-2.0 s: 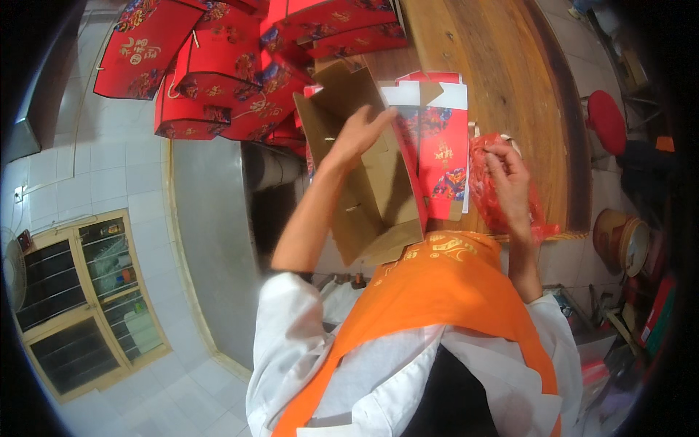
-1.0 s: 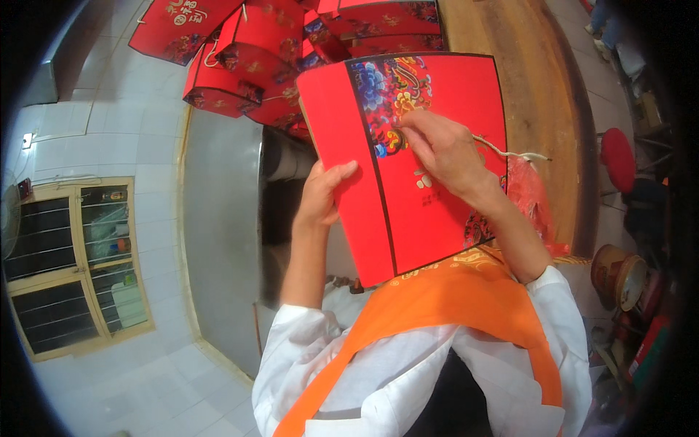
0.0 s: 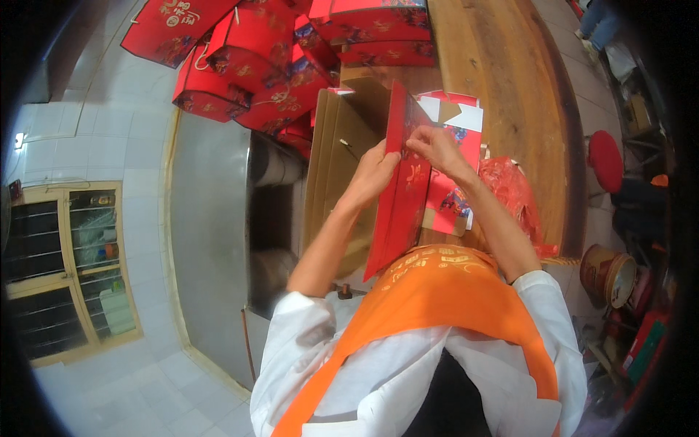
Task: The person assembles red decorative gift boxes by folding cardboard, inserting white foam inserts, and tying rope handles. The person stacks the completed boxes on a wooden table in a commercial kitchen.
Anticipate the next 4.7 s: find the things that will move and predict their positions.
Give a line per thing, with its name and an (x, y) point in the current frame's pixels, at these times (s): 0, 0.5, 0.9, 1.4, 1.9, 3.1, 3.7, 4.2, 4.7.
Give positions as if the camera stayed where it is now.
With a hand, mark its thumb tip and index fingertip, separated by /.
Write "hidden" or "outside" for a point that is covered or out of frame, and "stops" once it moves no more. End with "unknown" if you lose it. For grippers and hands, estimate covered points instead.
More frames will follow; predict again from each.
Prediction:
red gift box: (371, 180) (381, 171) (404, 175) (388, 162) (388, 165) (396, 156) (408, 149) (386, 160) (365, 30)
beige rope handle: (428, 149) (436, 151) (456, 179) (421, 157) (418, 140) (438, 136) (452, 141) (422, 155) (412, 36)
left hand: (399, 152)/(406, 144) (416, 134)/(418, 136) (416, 167)/(406, 157) (366, 182)/(369, 177) (372, 189)/(379, 185) (403, 160)/(426, 173) (439, 188)/(444, 183) (389, 214)/(390, 199) (322, 140)/(317, 127)
right hand: (411, 141)/(414, 144) (425, 139)/(428, 140) (457, 198)/(455, 195) (466, 204)/(467, 203) (429, 189)/(423, 189) (431, 180)/(432, 180) (458, 173)/(455, 174) (446, 195)/(445, 193) (486, 110)/(487, 90)

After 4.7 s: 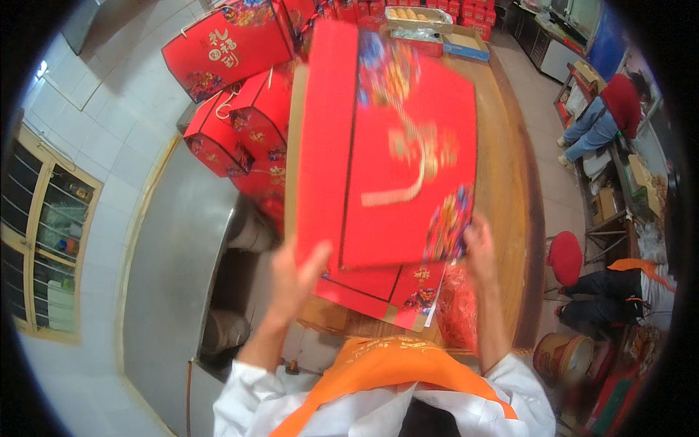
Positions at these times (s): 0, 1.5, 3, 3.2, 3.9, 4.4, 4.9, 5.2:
red gift box: (388, 153) (349, 106) (349, 106) (349, 106) (349, 106) (349, 106) hidden hidden
red gift box: (377, 290) (370, 254) (357, 242) (365, 263) (354, 248) (354, 261) (360, 257) (346, 259)
beige rope handle: (418, 158) hidden (356, 63) (356, 63) hidden hidden hidden hidden
left hand: (327, 243)/(322, 228) (316, 231)/(307, 235) (276, 269)/(269, 255) (276, 273)/(273, 259) (297, 260)/(287, 241) (378, 270)/(357, 271) (379, 252)/(364, 261) (361, 250)/(357, 245)
right hand: (462, 228)/(466, 209) (441, 256)/(442, 255) (482, 202)/(513, 176) (490, 213)/(520, 175) (449, 255)/(460, 192) (450, 245)/(450, 205) (418, 265)/(415, 252) (410, 262)/(413, 255)

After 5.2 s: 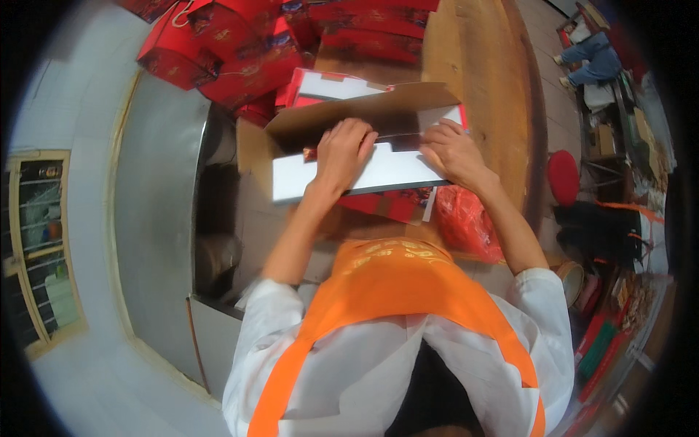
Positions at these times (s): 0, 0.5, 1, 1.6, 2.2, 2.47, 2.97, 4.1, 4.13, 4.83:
red gift box: (355, 147) (365, 143) (376, 135) (384, 147) (386, 156) (389, 158) (355, 89) (374, 145) stops
left hand: (372, 137)/(366, 132) (283, 139)/(278, 111) (326, 151)/(320, 134) (307, 137)/(298, 116) (333, 160)/(326, 121) (316, 148)/(299, 117) (217, 166)/(233, 121) (245, 181)/(259, 174) (243, 174)/(257, 167) (451, 210)/(453, 212)
right hand: (428, 153)/(429, 146) (425, 142)/(430, 108) (419, 127)/(432, 90) (473, 105)/(464, 98) (445, 142)/(433, 103) (450, 133)/(448, 94) (526, 96)/(518, 82) (473, 212)/(471, 216) (471, 210)/(470, 215) (505, 213)/(499, 213)

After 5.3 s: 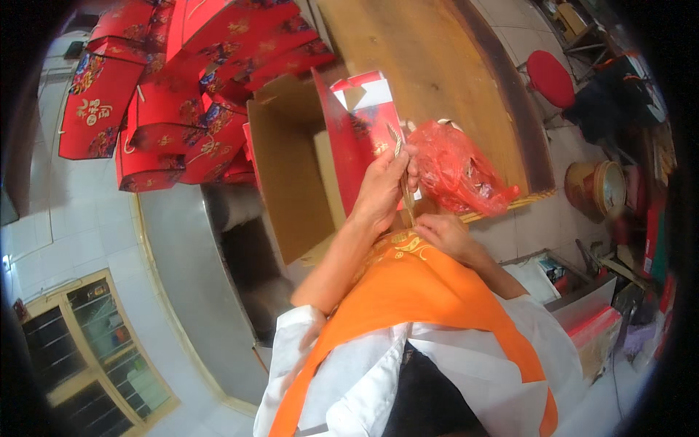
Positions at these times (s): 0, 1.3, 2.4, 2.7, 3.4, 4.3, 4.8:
red gift box: (308, 164) (317, 163) (293, 183) (283, 189) (316, 177) (309, 177) (310, 182)
beige rope handle: (405, 186) (481, 118) (364, 129) (332, 146) (369, 133) (384, 165) (381, 137)
beige rope handle: (407, 190) (299, 200) (299, 263) (310, 250) (347, 198) (342, 211) (313, 241)
left hand: (406, 151)/(415, 153) (300, 143)/(307, 134) (285, 182)/(287, 164) (301, 174)/(306, 155) (344, 129)/(350, 129) (315, 149)/(328, 162) (306, 220)/(314, 214)
right hand: (419, 231)/(418, 228) (427, 120)/(422, 112) (311, 141)/(308, 136) (309, 139)/(314, 135) (355, 130)/(355, 122) (439, 202)/(440, 198) (452, 152)/(450, 144)

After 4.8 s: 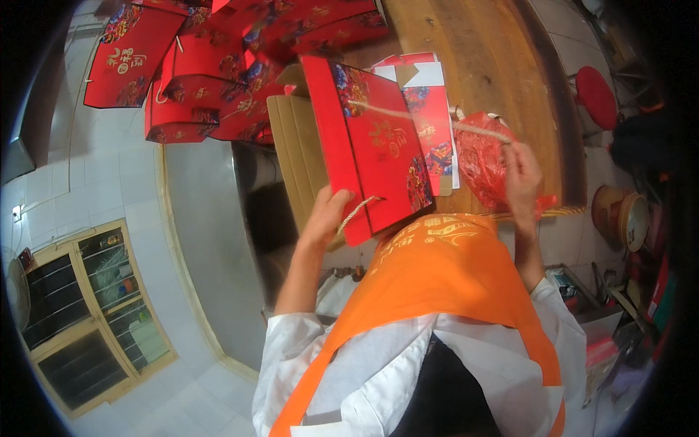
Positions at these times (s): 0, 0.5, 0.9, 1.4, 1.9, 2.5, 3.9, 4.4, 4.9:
beige rope handle: (437, 120) (450, 89) (451, 98) (397, 135) (395, 136) (414, 133) (419, 126) (410, 140) hidden
beige rope handle: (352, 214) (344, 216) (346, 215) (356, 217) (365, 218) (387, 215) (405, 208) (480, 142) (559, 146)
left hand: (347, 191)/(356, 186) (344, 195)/(350, 189) (349, 193)/(355, 187) (357, 192)/(367, 189) (363, 191)/(372, 186) (385, 186)/(393, 174) (377, 169)/(372, 171) (402, 145)/(382, 121) (289, 169)/(300, 164)
right hand: (505, 150)/(504, 141) (545, 98)/(543, 90) (542, 96)/(536, 86) (391, 187)/(390, 181) (390, 184)/(392, 181) (407, 188)/(404, 183) (425, 169)/(424, 163) (550, 119)/(537, 103) (562, 128)/(557, 118)

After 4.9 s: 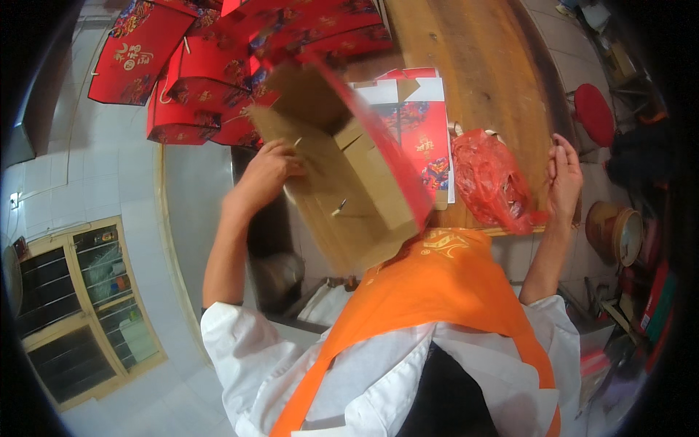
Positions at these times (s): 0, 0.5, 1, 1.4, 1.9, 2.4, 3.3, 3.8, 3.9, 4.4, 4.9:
red gift box: (344, 169) (343, 165) (363, 153) (365, 161) (337, 170) (324, 177) (362, 160) (348, 165) (351, 166) stops
beige rope handle: (555, 164) (497, 139) (436, 140) (449, 140) (393, 130) (387, 127) (411, 133) (425, 155) (430, 167) (388, 150) (378, 145)
left hand: (289, 177)/(301, 173) (386, 142)/(383, 141) (303, 164)/(308, 147) (312, 172)/(317, 152) (331, 173)/(335, 150) (354, 163)/(358, 141) (390, 118)/(394, 118) (406, 187)/(392, 160) (398, 207)/(396, 196) (350, 204)/(358, 197) (354, 199)/(363, 194)
right hand: (558, 147)/(554, 136) (485, 150)/(482, 141) (394, 130)/(392, 120) (361, 120)/(356, 110) (368, 122)/(365, 117) (363, 122)/(368, 121) (400, 122)/(400, 120) (454, 200)/(456, 195) (460, 208)/(465, 203) (405, 189)/(404, 190) (384, 190)/(382, 183)

